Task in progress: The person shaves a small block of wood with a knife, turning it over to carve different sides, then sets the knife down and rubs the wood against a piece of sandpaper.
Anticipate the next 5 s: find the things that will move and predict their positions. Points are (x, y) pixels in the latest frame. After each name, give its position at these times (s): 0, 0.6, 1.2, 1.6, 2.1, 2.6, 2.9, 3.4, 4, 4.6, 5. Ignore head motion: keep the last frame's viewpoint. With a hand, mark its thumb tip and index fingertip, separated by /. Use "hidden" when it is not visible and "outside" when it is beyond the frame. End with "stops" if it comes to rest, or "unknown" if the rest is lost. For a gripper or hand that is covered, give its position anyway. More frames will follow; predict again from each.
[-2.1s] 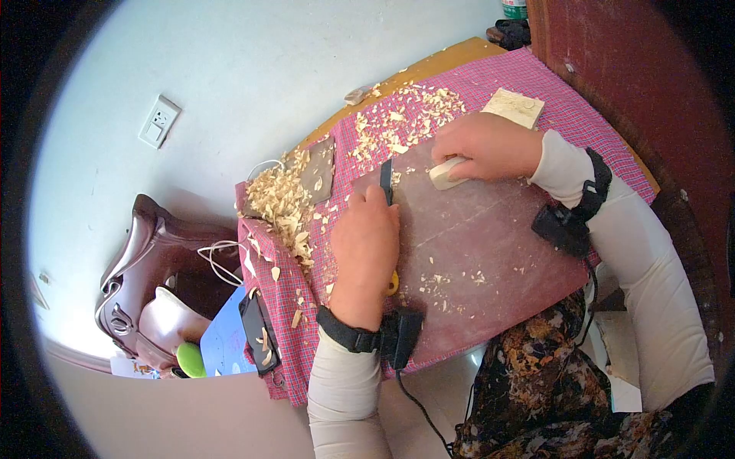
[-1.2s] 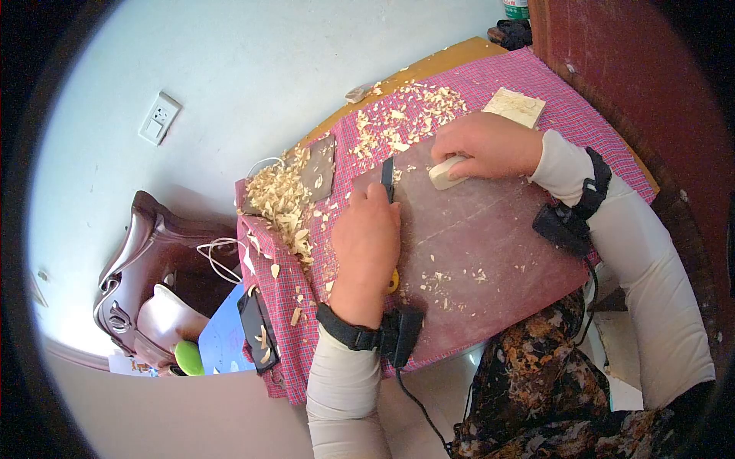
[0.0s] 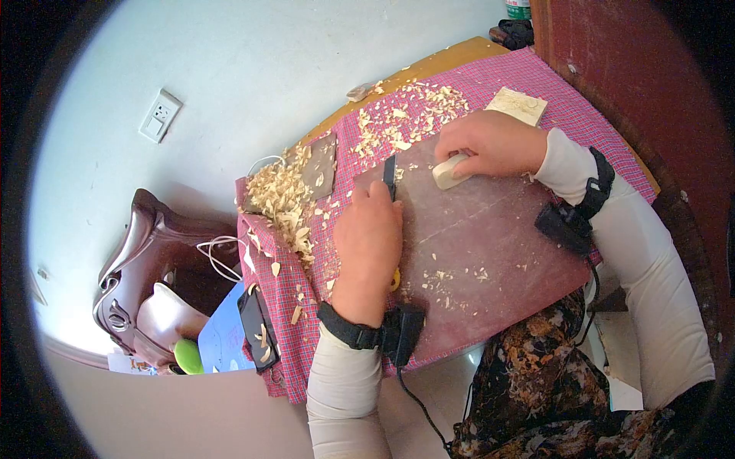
small rounded wooden block: (451, 172) (461, 166) (453, 163) (455, 168) (461, 167) (466, 164) (463, 161) (458, 169) (464, 158) (459, 167) (455, 169)
right hand: (461, 172)/(453, 158) (469, 170)/(463, 157) (465, 166)/(455, 151) (471, 171)/(461, 152) (477, 171)/(462, 155) (478, 172)/(463, 153) (477, 167)/(462, 149) (470, 172)/(459, 154) (473, 165)/(466, 148) (475, 170)/(457, 155) (474, 172)/(453, 158)

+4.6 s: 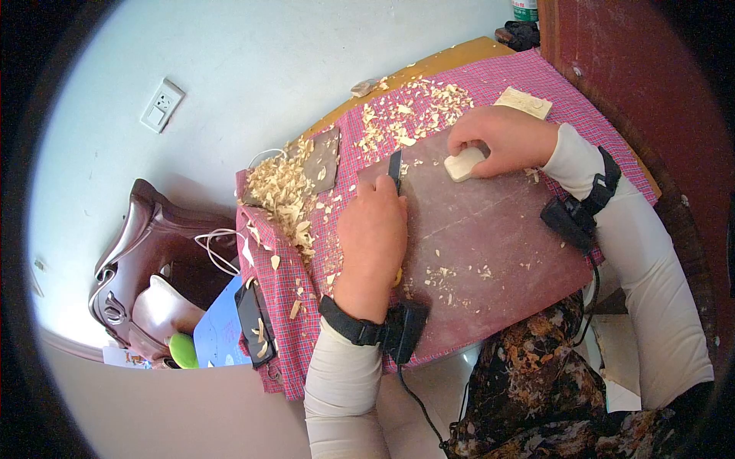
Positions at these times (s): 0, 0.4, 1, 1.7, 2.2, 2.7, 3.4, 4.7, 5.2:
small rounded wooden block: (464, 164) (460, 166) (470, 157) (467, 160) (464, 143) (467, 151) (468, 159) (471, 163) (466, 166)
right hand: (480, 167)/(463, 151) (479, 169)/(458, 154) (482, 164)/(466, 147) (478, 165)/(468, 151) (466, 130)/(461, 127) (471, 156)/(464, 140) (478, 166)/(466, 149) (483, 172)/(465, 157) (481, 174)/(461, 158)

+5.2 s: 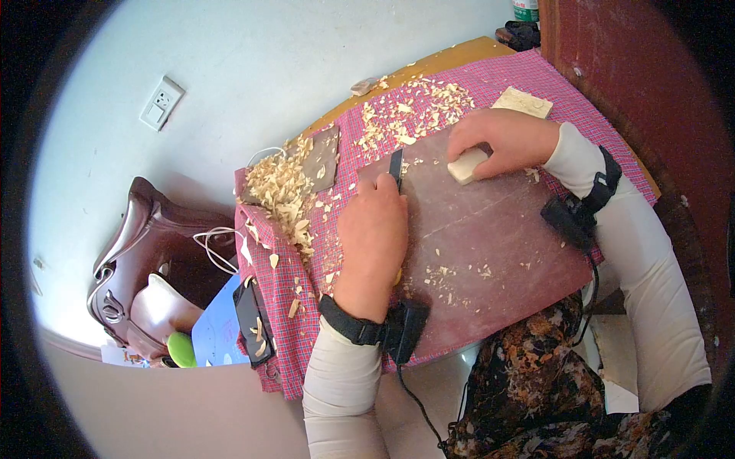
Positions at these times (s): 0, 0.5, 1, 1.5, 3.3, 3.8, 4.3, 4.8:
small rounded wooden block: (466, 165) (470, 161) (469, 165) (465, 164) (457, 173) (455, 153) (456, 151) (460, 161)
right hand: (481, 173)/(462, 157) (480, 173)/(462, 157) (474, 175)/(458, 159) (470, 174)/(456, 159) (466, 181)/(449, 164) (455, 139)/(450, 135) (464, 155)/(457, 138) (473, 163)/(459, 146)

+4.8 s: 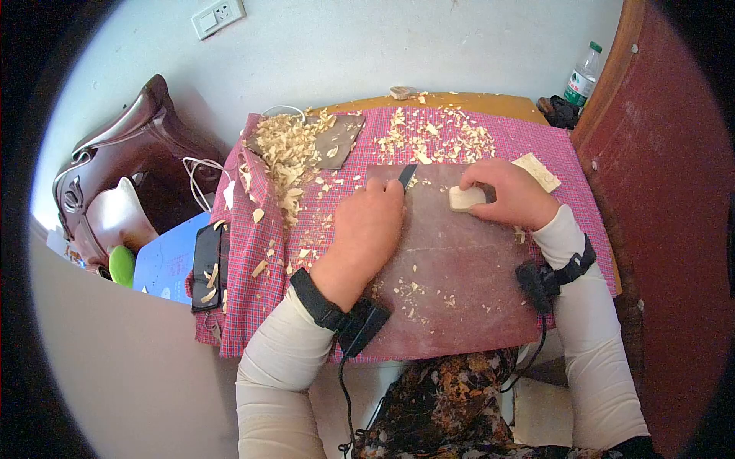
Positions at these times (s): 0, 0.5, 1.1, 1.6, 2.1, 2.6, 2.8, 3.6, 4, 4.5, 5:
small rounded wooden block: (466, 199) (472, 204) (469, 204) (465, 205) (474, 204) (482, 205) (462, 210) (461, 210) (460, 212) (471, 208) (456, 203)

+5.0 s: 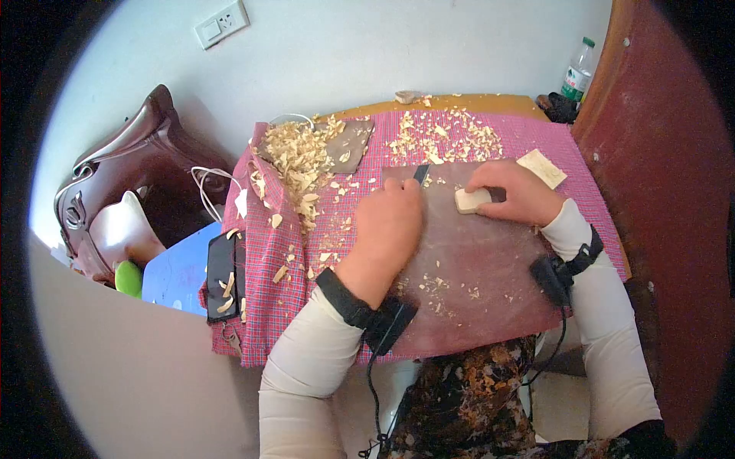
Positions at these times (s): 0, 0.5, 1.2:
small rounded wooden block: (472, 200) (470, 204) (460, 216)
left hand: (410, 203)/(404, 196) (420, 198)/(419, 192) (454, 223)/(453, 209)
right hand: (482, 207)/(475, 190) (478, 216)/(473, 199) (514, 239)/(515, 216)

